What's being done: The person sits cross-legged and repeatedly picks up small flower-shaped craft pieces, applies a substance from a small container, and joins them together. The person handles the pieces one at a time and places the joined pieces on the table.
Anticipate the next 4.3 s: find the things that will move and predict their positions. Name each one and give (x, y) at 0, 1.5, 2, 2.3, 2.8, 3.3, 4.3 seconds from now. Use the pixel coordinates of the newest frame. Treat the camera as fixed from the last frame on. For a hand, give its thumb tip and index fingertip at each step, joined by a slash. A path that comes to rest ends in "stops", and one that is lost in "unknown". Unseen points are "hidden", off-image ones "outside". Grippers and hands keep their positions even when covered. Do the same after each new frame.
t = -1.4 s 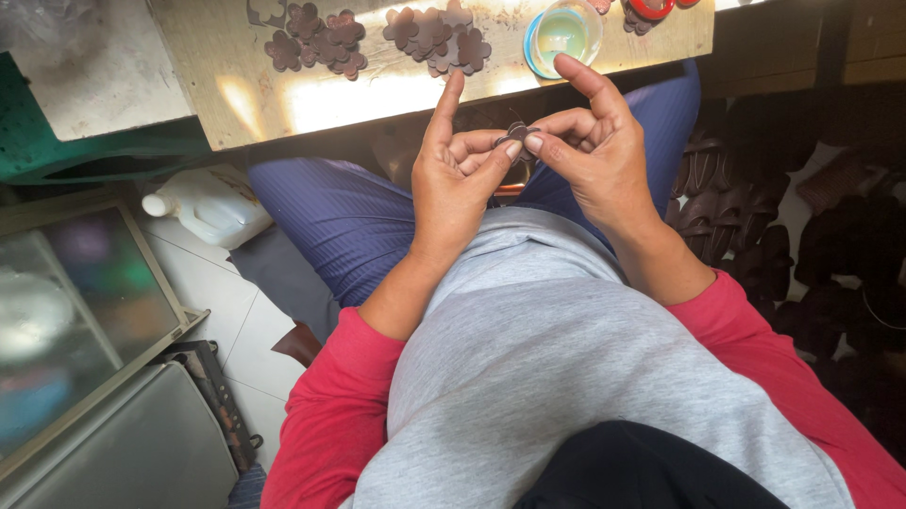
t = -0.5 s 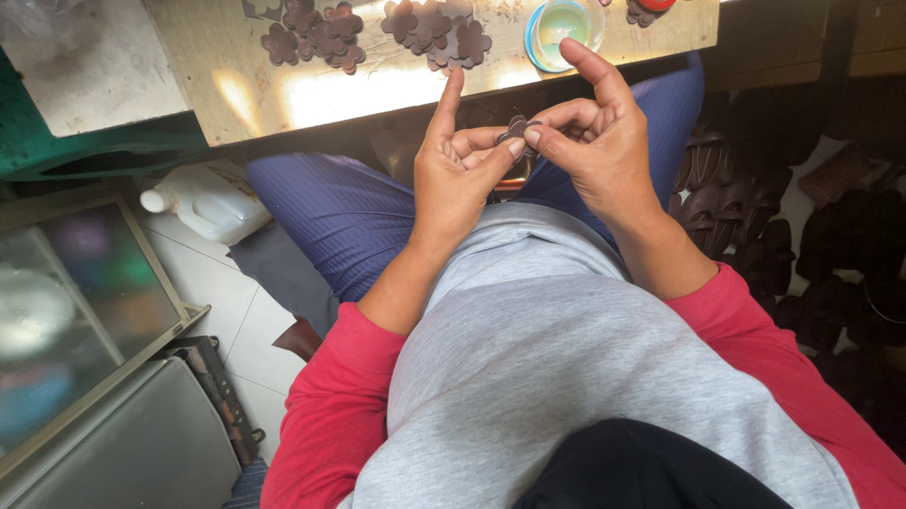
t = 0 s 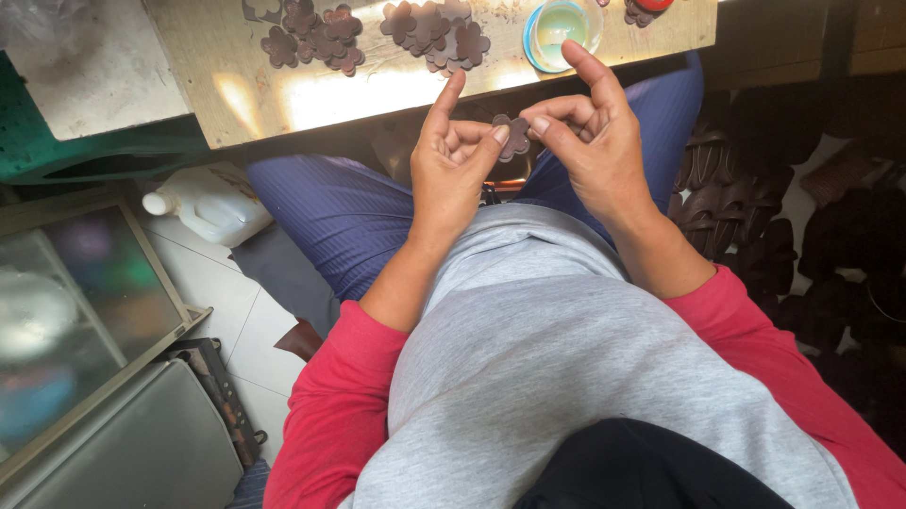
brown flower cutout with white back: hidden hidden hidden hidden (552, 37) (484, 133) (491, 142)
left hand: (501, 131)/(456, 71) (351, 53)/(331, 42) (486, 156)/(480, 112) (494, 155)/(493, 119) (504, 115)/(509, 89) (482, 136)/(481, 120) (484, 144)/(487, 130)
right hand: (538, 123)/(571, 46) outside unknown

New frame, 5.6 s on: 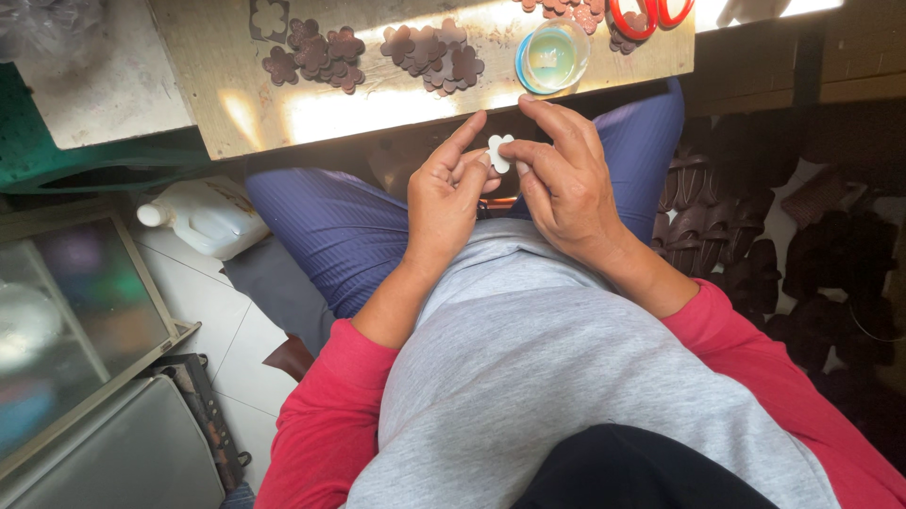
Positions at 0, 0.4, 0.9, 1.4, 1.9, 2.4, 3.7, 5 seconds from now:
brown flower cutout with white back: (500, 153) (498, 156) (496, 155) (506, 164) (522, 145) (522, 142) (512, 166) (507, 164)
brown flower cutout: hidden hidden hidden hidden hidden (400, 40) (502, 168) (505, 167)
left hand: (484, 157)/(479, 113) (478, 158)/(471, 114) (475, 157)/(467, 115) (489, 162)/(488, 124) (442, 100)/(442, 80) (412, 34)/(395, 26) (478, 150)/(502, 130) (505, 166)/(497, 130)
right hand: (518, 166)/(505, 148) (522, 172)/(510, 152) (555, 193)/(532, 186) (532, 160)/(544, 100) (540, 144)/(566, 80) (542, 141)/(567, 80) (537, 162)/(552, 81) (526, 163)/(539, 82)

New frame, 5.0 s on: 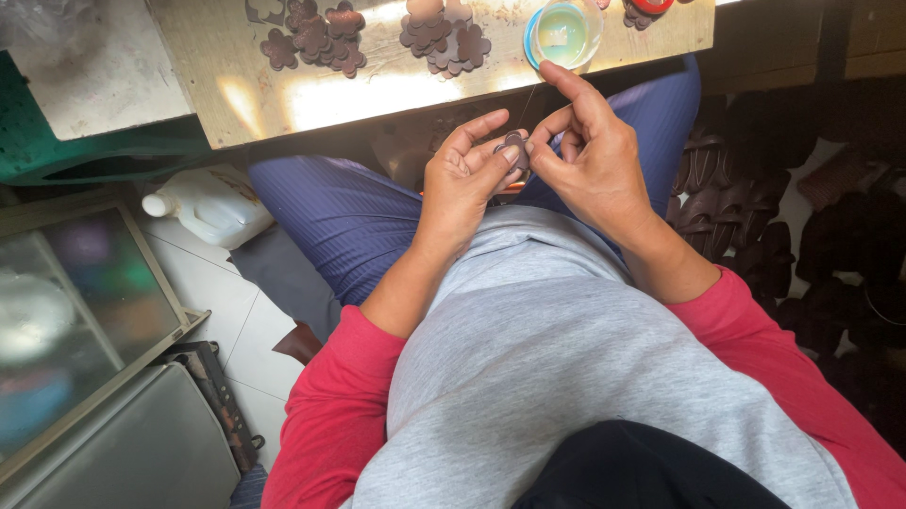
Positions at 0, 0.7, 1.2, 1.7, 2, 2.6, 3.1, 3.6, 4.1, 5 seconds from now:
brown flower cutout with white back: (515, 150) (513, 144) (512, 146) (517, 148) (517, 147) (485, 130) (345, 26) stops
brown flower cutout: (512, 153) (512, 147) (512, 148) (517, 149) (516, 148) (486, 132) hidden hidden hidden hidden
left hand: (513, 152)/(505, 114) (512, 155)/(490, 107) (510, 154)/(486, 106) (506, 152)/(491, 111) (511, 156)/(490, 109) (475, 130)/(454, 95) (326, 37)/outside (436, 48)/(422, 18) (478, 130)/(468, 104) (502, 116)/(509, 88)
right hand: (535, 149)/(549, 63) (530, 146)/(548, 74) (529, 161)/(549, 73) (531, 147)/(544, 80) (531, 148)/(546, 79) (524, 144)/(540, 76) (557, 125)/(590, 58) (639, 33)/outside outside (547, 95)/(583, 33)

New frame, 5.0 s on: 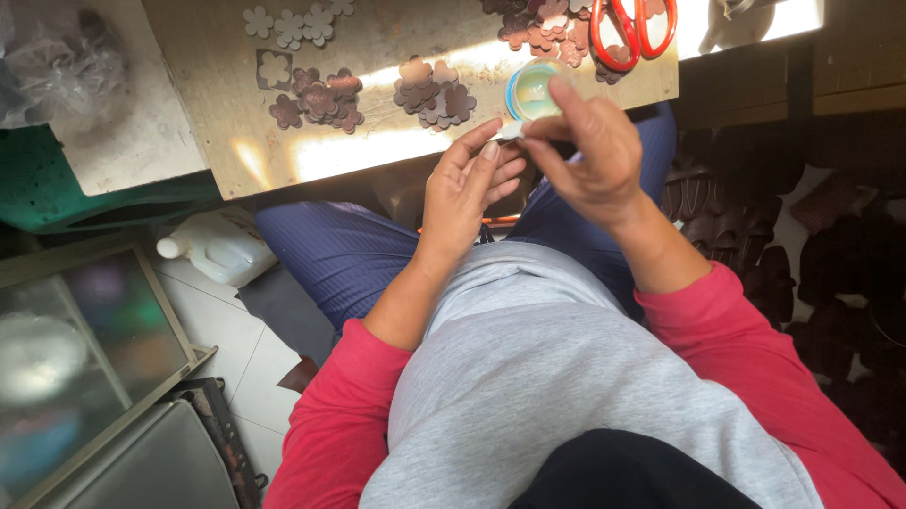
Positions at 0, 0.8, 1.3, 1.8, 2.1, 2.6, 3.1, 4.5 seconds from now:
brown flower cutout with white back: (508, 131) (496, 157) (495, 163) (497, 168) (497, 168) (509, 183) (521, 152) (513, 187)
left hand: (492, 152)/(498, 126) (483, 172)/(478, 128) (479, 177)/(462, 126) (479, 175)/(461, 133) (477, 174)/(456, 132) (491, 183)/(471, 139) (441, 103)/(437, 87) (479, 169)/(492, 140)
right hand: (533, 132)/(559, 79) (527, 181)/(501, 161) (517, 182)/(493, 165) (530, 183)/(507, 175) (556, 157)/(532, 125) (524, 176)/(553, 103) (540, 156)/(583, 89) (533, 176)/(552, 104)

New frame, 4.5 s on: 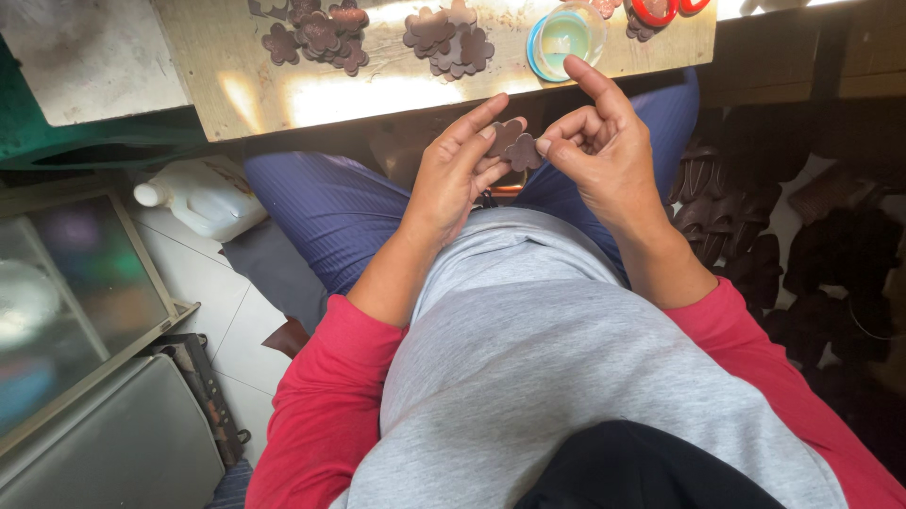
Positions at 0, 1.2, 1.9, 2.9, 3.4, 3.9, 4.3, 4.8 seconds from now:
brown flower cutout with white back: (522, 153) (514, 169) (516, 160) (512, 145) (511, 146) (510, 144) (494, 119) hidden
brown flower cutout: (503, 137) (510, 171) (514, 163) (512, 146) (511, 147) (510, 145) (494, 120) hidden
left hand: (487, 131)/(502, 100) (488, 135)/(501, 118) (512, 154)/(497, 106) (507, 149)/(478, 98) (505, 149)/(476, 97) (505, 148)/(469, 97) (482, 122)/(445, 78) (377, 23)/outside
right hand: (545, 143)/(572, 63) (533, 161)/(556, 70) (532, 153)/(565, 64) (527, 153)/(553, 70) (526, 153)/(552, 71) (526, 150)/(552, 75) (525, 141)/(555, 67) (561, 107)/(574, 63)

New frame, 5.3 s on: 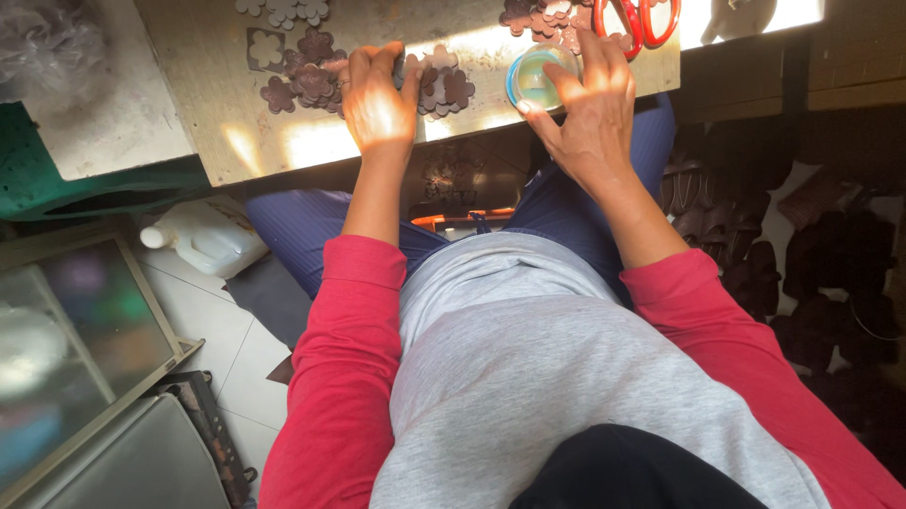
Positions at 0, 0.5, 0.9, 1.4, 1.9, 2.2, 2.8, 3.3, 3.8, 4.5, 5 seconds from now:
brown flower cutout: hidden (411, 74) (421, 72) (461, 121) (460, 134) (447, 120) (436, 112) stops
brown flower cutout with white back: hidden hidden hidden hidden hidden hidden hidden hidden hidden (504, 84) (496, 150)
left hand: (415, 66)/(399, 47) (412, 76)/(407, 69) (417, 81)/(408, 63) (451, 125)/(438, 87) (451, 134)/(442, 97) (435, 120)/(418, 84) (444, 146)/(420, 107) (471, 149)/(461, 114) (477, 143)/(469, 112) (493, 145)/(456, 92) (498, 153)/(501, 140)
right hand: (531, 114)/(551, 73) (523, 112)/(547, 86) (525, 129)/(555, 109) (533, 159)/(528, 143) (564, 120)/(546, 104) outside outside outside outside (524, 86)/(588, 23) (510, 152)/(605, 55)

